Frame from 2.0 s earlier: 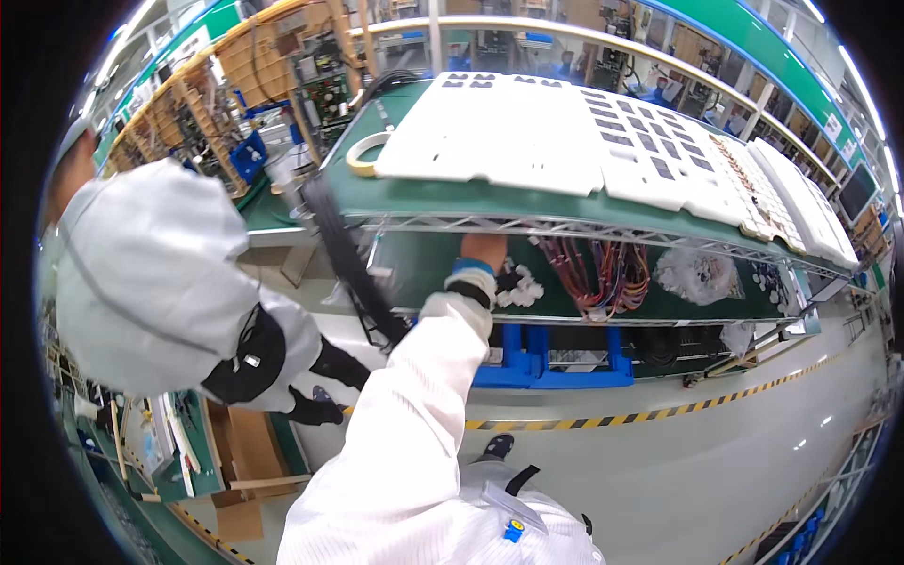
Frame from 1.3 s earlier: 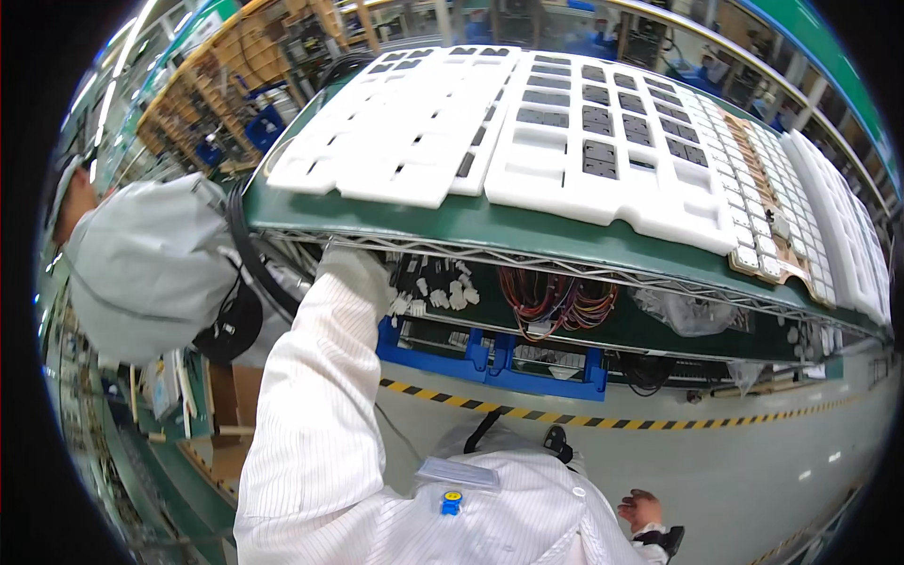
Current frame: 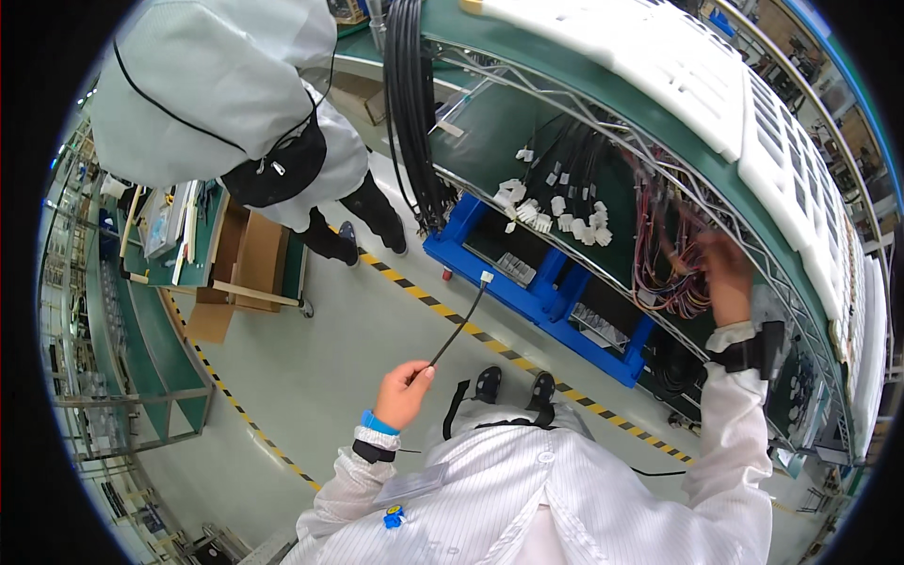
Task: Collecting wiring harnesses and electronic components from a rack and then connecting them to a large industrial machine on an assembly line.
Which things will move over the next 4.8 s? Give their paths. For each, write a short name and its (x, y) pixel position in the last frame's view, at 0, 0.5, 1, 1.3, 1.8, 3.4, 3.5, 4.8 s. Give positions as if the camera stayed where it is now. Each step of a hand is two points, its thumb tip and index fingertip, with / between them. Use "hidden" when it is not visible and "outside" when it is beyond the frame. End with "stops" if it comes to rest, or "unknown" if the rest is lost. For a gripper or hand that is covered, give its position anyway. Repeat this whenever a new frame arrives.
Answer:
bunch of wiring harnesses: (452, 339) (462, 322) (492, 306) (579, 426) (463, 339) (589, 393) (582, 396) (542, 421)
left hand: (431, 372)/(434, 370) (442, 355)/(445, 354) (484, 360)/(476, 320) (543, 388)/(561, 361) (470, 358)/(464, 361) (618, 399)/(618, 393) (611, 403)/(611, 397) (571, 419)/(575, 399)
right hand: (701, 245)/(696, 246) (726, 257)/(722, 248) (678, 435)/(692, 428) (634, 469)/(637, 453) (747, 338)/(751, 330) (746, 357)/(747, 347) (745, 358)/(747, 347) (584, 411)/(577, 396)

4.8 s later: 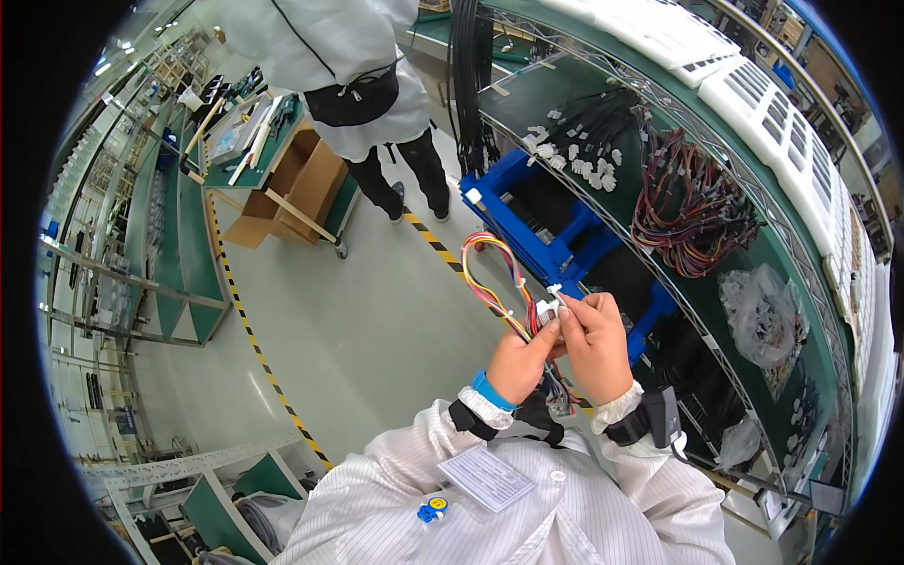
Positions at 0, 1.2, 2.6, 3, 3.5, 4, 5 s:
bunch of wiring harnesses: (523, 318) (463, 363) (700, 427) (675, 425) (691, 423) (575, 450) (616, 453)
left hand: (551, 322)/(560, 311) (465, 341)/(473, 340) (712, 428)/(714, 422) (686, 416)/(688, 415) (707, 430)/(707, 427) (589, 440)/(592, 441) (640, 463)/(648, 458)
right hand: (565, 313)/(561, 298) (788, 349)/(783, 348) (734, 431)/(740, 406) (795, 394)/(799, 387) (714, 446)/(716, 438) (698, 442)/(702, 438) (645, 481)/(647, 467)

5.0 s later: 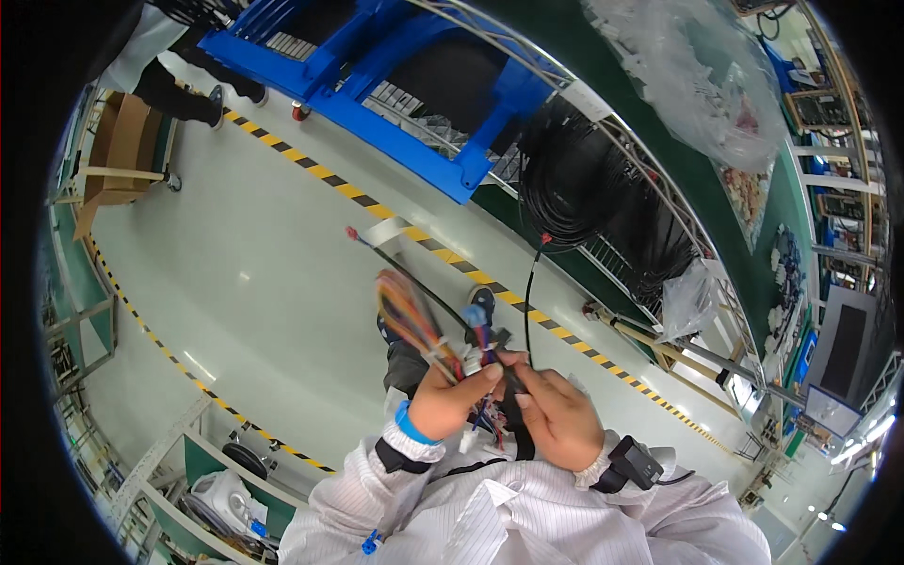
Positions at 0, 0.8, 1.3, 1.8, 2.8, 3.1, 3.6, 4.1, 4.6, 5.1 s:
bunch of wiring harnesses: (452, 356) (326, 404) (332, 379) (383, 330) (229, 400) (266, 353) (232, 388) (157, 483) (147, 432) (168, 483)
left hand: (500, 372)/(518, 358) (319, 392)/(332, 390) (334, 370)/(357, 374) (420, 334)/(431, 319) (227, 401)/(259, 402) (272, 341)/(304, 342) (201, 373)/(218, 385) (142, 474)/(152, 471) (125, 461)/(134, 445) (159, 468)/(176, 464)
right hand: (522, 402)/(521, 374) (618, 197)/(621, 200) (651, 163)/(641, 161) (491, 305)/(482, 286) (601, 144)/(606, 133) (618, 133)/(623, 124) (649, 166)/(650, 159) (524, 337)/(504, 298) (290, 423)/(289, 417) (124, 377)/(114, 314)

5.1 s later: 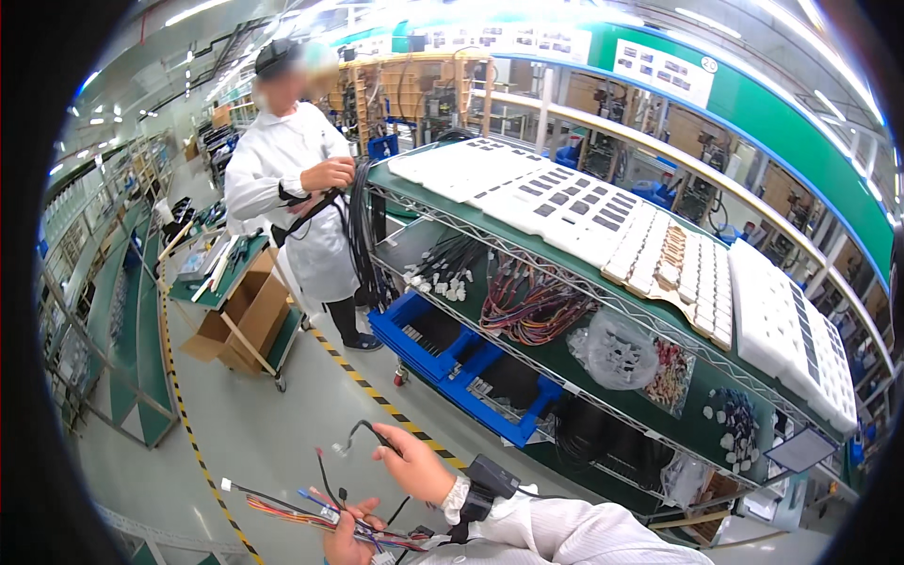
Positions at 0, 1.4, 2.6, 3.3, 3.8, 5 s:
bunch of wiring harnesses: (346, 520) (321, 480) (377, 390) (367, 372) (367, 368) (363, 361)
white module with black underside: hidden (688, 272) (688, 258) (680, 247) (677, 250) (676, 263)
left hand: (343, 511)/(357, 515) (325, 485)/(337, 489) (377, 377)/(392, 383) (367, 358)/(381, 365) (370, 354)/(382, 360) (367, 347)/(372, 355)
right hand: (382, 455)/(377, 433) (692, 280)/(683, 267) (694, 272)/(682, 254) (686, 260)/(678, 237) (667, 257)/(672, 240) (682, 253)/(669, 250)

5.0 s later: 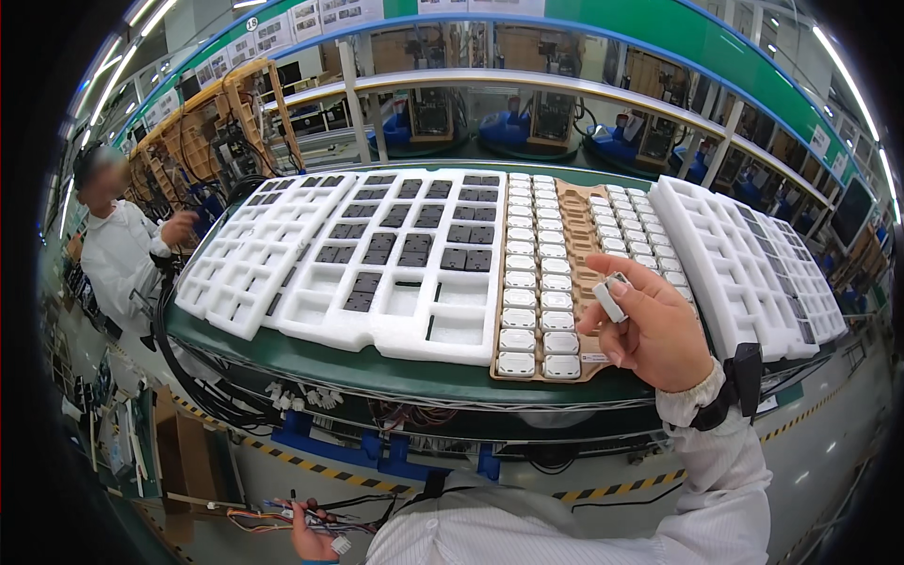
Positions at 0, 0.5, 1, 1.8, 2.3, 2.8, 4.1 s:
white module with black underside: (612, 298) (600, 298) (576, 308) (571, 316) stops
white module with black underside: hidden hidden hidden (634, 325) (602, 313) (566, 299) (588, 339)
left hand: (291, 502)/(302, 506) (305, 511)/(309, 502) (299, 511)/(316, 507) (302, 509)/(312, 513) (304, 503)/(313, 507) (315, 505)/(324, 497) (321, 501)/(328, 495)
right hand: (618, 280)/(590, 272) (610, 305)/(589, 273) (586, 338)/(576, 295) (651, 334)/(640, 306) (645, 328)/(627, 310) (586, 289)/(580, 285) (766, 259)/(774, 261)

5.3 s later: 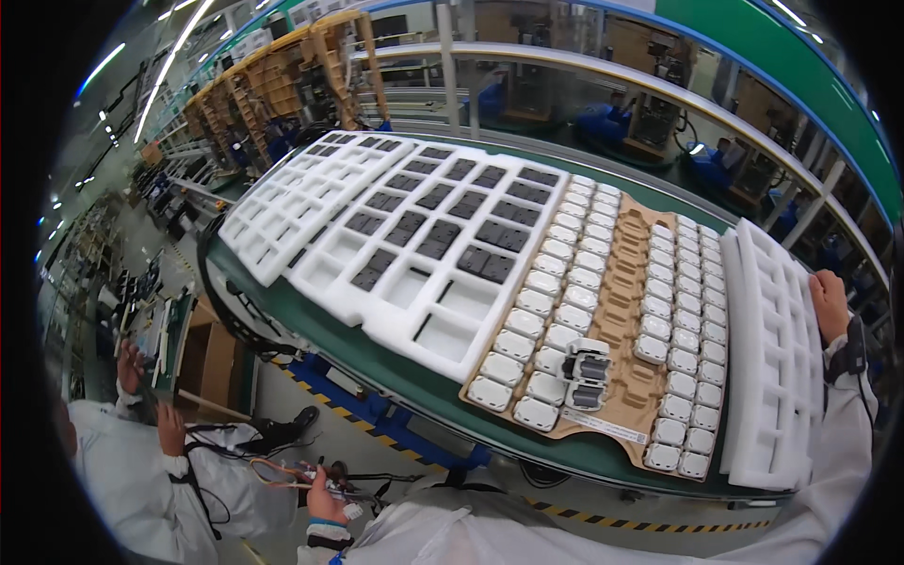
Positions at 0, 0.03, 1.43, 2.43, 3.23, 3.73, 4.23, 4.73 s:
left hand: (317, 466)/(326, 470) (318, 466)/(327, 470) (310, 479)/(319, 483) (331, 463)/(342, 467) (320, 470)/(330, 477) (330, 475)/(342, 481) (330, 485)/(340, 489) (340, 484)/(352, 488)
right hand: (814, 278)/(814, 280) (815, 278)/(816, 281) (816, 271)/(824, 280) (688, 239)/(693, 236) (402, 271)/(380, 267) stops

